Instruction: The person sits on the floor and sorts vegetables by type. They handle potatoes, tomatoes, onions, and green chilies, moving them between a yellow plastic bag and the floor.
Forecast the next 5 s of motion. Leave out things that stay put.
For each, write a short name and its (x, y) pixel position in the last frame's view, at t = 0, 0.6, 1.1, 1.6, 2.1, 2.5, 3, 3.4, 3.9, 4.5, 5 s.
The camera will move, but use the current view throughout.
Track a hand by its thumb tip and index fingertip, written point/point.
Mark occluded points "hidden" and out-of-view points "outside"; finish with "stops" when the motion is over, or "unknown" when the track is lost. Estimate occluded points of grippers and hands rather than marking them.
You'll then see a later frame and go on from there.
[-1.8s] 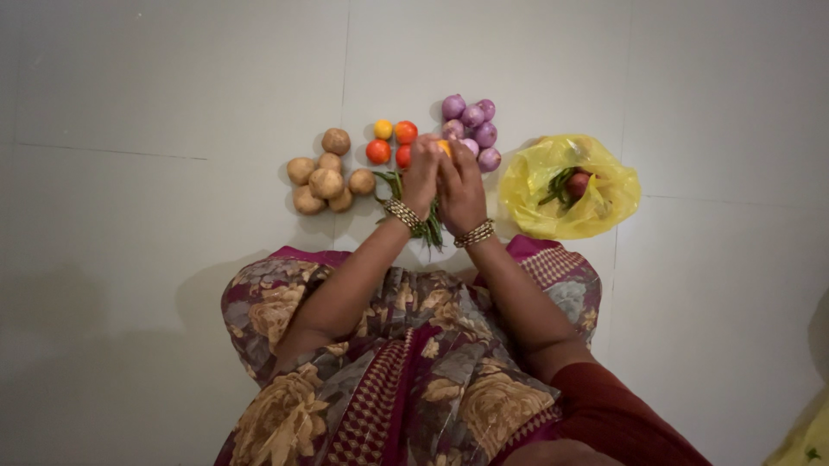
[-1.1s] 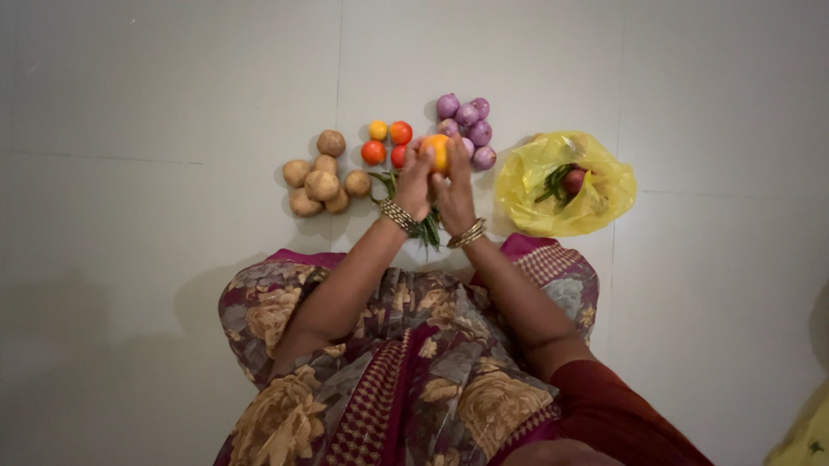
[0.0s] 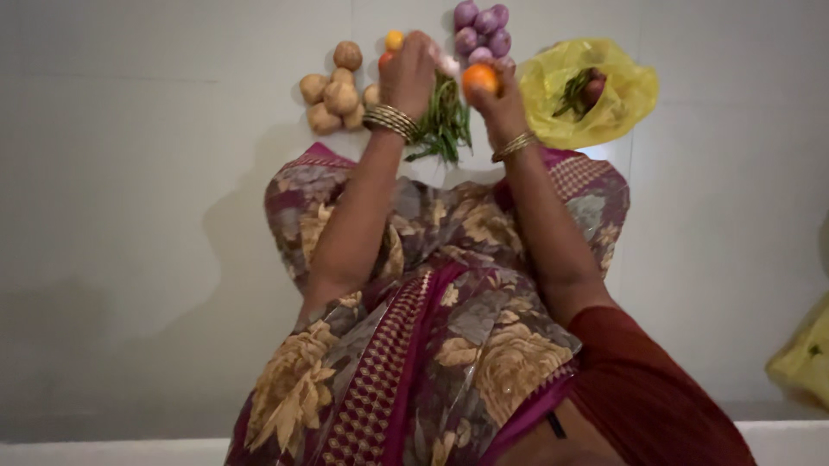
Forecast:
large orange tomato: (479, 82) (462, 61) (424, 41) stops
yellow plastic bag: (586, 93) (586, 93) (586, 93) (620, 115) (620, 122) (620, 113) (617, 107) (610, 121) stops
green chili: hidden hidden hidden hidden hidden hidden hidden (610, 85) (658, 69) (569, 76) (478, 103)
left hand: (427, 51)/(428, 52) (428, 111)/(423, 112) (436, 112)/(431, 111) (410, 101)/(402, 99) (413, 117)/(406, 116) (427, 120)/(419, 118) (432, 123)/(422, 122) (433, 124)/(424, 121) (442, 134)/(434, 131) (489, 139)/(490, 124) (449, 89)/(469, 86)
right hand: (470, 91)/(480, 63) (452, 72)/(465, 43) (467, 68)/(470, 40) (534, 138)/(563, 129) (533, 139)/(542, 119) (603, 90)/(606, 93) (566, 119)/(595, 97) (607, 101)/(608, 93) (647, 76)/(650, 65) (554, 89)/(554, 77) (487, 115)/(483, 77)

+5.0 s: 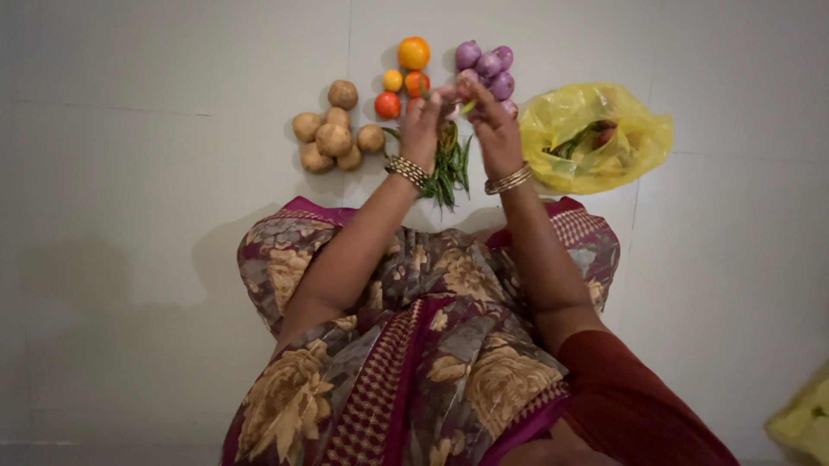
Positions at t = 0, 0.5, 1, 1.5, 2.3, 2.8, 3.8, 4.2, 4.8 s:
green chili: (464, 107) (455, 90) (460, 98) (469, 98) (470, 111) (447, 105) (450, 119) (446, 104) hidden
left hand: (436, 92)/(455, 91) (443, 100)/(448, 82) (447, 118)/(451, 77) (457, 123)/(459, 113) (452, 134)/(450, 133) (444, 123)/(440, 127) (454, 138)/(453, 140) (437, 126)/(437, 119) (435, 140)/(432, 143)
right hand: (472, 119)/(468, 82) (464, 105)/(462, 90) (464, 110)/(459, 93) (468, 110)/(456, 93) (460, 114)/(450, 102) (471, 98)/(461, 98) (468, 103)/(455, 112) (453, 108)/(440, 111) (528, 87)/(521, 92)

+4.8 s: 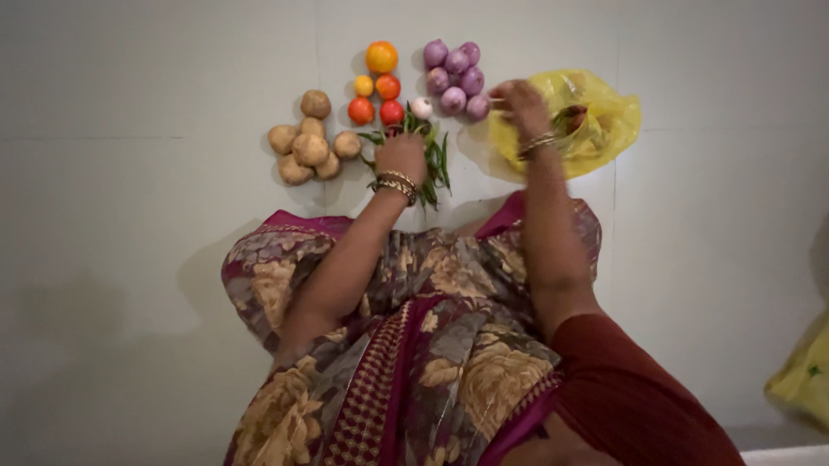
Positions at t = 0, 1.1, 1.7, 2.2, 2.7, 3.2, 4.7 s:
yellow plastic bag: (567, 123) (567, 122) (570, 126) (561, 127) (550, 142) stops
large potato: hidden hidden hidden hidden (479, 107) (411, 107) (414, 119)
left hand: (419, 146)/(417, 149) (420, 160)/(408, 157) (424, 161)/(413, 157) (426, 163)/(414, 158) (452, 124)/(442, 101) (384, 93)/(416, 85) (396, 116)/(416, 101)
right hand: (506, 86)/(500, 92) (557, 136)/(594, 118) (578, 121)/(593, 126) (555, 123)/(562, 114) (476, 120)/(491, 86) (412, 137)/(402, 107) (409, 135)/(404, 102)

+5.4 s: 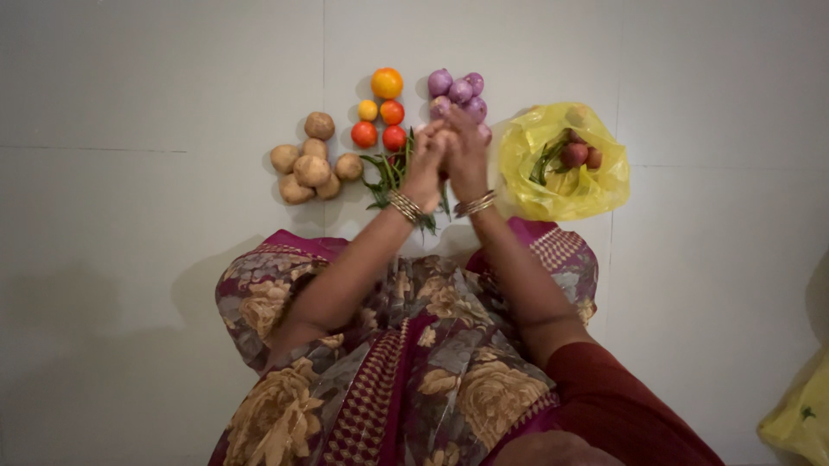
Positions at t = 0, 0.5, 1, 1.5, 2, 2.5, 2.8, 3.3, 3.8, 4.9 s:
large potato: (444, 140) (435, 133) (457, 165) (433, 135) (446, 150) (451, 163) (450, 155) (439, 140) (435, 134) (413, 133)
left hand: (440, 135)/(442, 125) (406, 124)/(432, 117) (457, 148)/(449, 134) (422, 123)/(443, 116) (442, 137)/(455, 127) (437, 148)/(456, 129) (449, 146)/(457, 132) (425, 128)/(438, 116) (417, 126)/(432, 116) (388, 119)/(401, 108)
right hand: (442, 132)/(443, 115) (425, 158)/(420, 132) (478, 130)/(444, 129) (427, 159)/(443, 114) (451, 130)/(454, 100) (449, 130)/(448, 98) (460, 122)/(447, 102) (424, 159)/(438, 125) (426, 159)/(431, 147) (416, 168)/(432, 126)

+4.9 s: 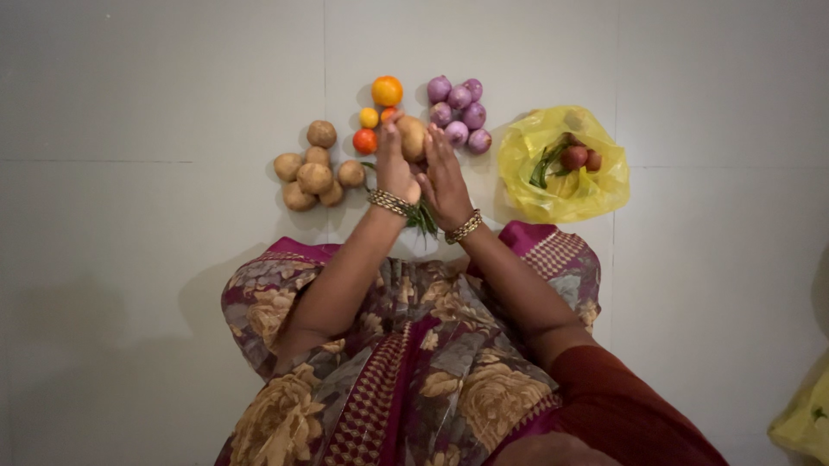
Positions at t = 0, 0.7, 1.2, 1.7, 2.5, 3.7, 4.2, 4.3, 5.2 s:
large potato: (412, 138) (432, 144) (431, 138) (462, 170) (432, 158) (443, 155) (441, 151) (429, 139) (438, 155)
left hand: (387, 125)/(400, 114) (425, 134)/(428, 130) (411, 133)/(430, 122) (463, 166)/(464, 144) (408, 137)/(432, 137) (443, 153)/(447, 133) (440, 143)/(441, 130) (414, 133)/(421, 121) (429, 145)/(443, 136)
right hand: (416, 172)/(431, 131) (428, 173)/(437, 137) (429, 167)/(426, 145) (474, 133)/(452, 131) (432, 184)/(430, 140) (441, 154)/(437, 127) (453, 145)/(442, 128) (427, 163)/(429, 131) (437, 153)/(430, 137)

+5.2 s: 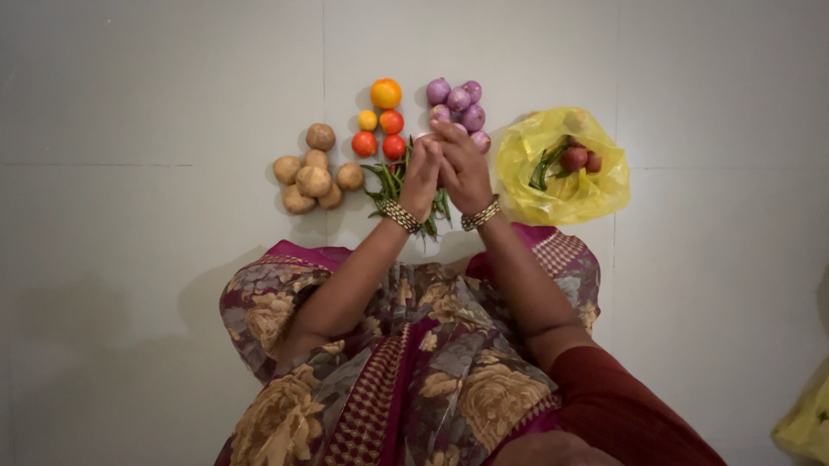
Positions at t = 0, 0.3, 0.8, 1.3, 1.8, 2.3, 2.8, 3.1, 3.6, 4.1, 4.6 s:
large potato: (439, 155) (443, 162) (430, 143) (452, 162) (424, 144) (426, 144) (455, 164) (432, 150) (430, 141) (452, 163) (417, 144)
left hand: (430, 145)/(444, 137) (443, 152)/(435, 141) (408, 132)/(423, 130) (451, 153)/(452, 138) (425, 138)/(417, 126) (423, 139)/(426, 126) (463, 163)/(460, 143) (425, 139)/(432, 126) (421, 137)/(428, 124) (449, 157)/(460, 146) (396, 131)/(405, 122)
right hand: (438, 154)/(431, 138) (461, 142)/(441, 132) (424, 170)/(418, 142) (474, 138)/(453, 120) (426, 170)/(437, 137) (429, 171)/(433, 136) (472, 140)/(460, 112) (433, 165)/(425, 134) (429, 169)/(433, 140) (446, 149)/(440, 130) (420, 171)/(431, 132)

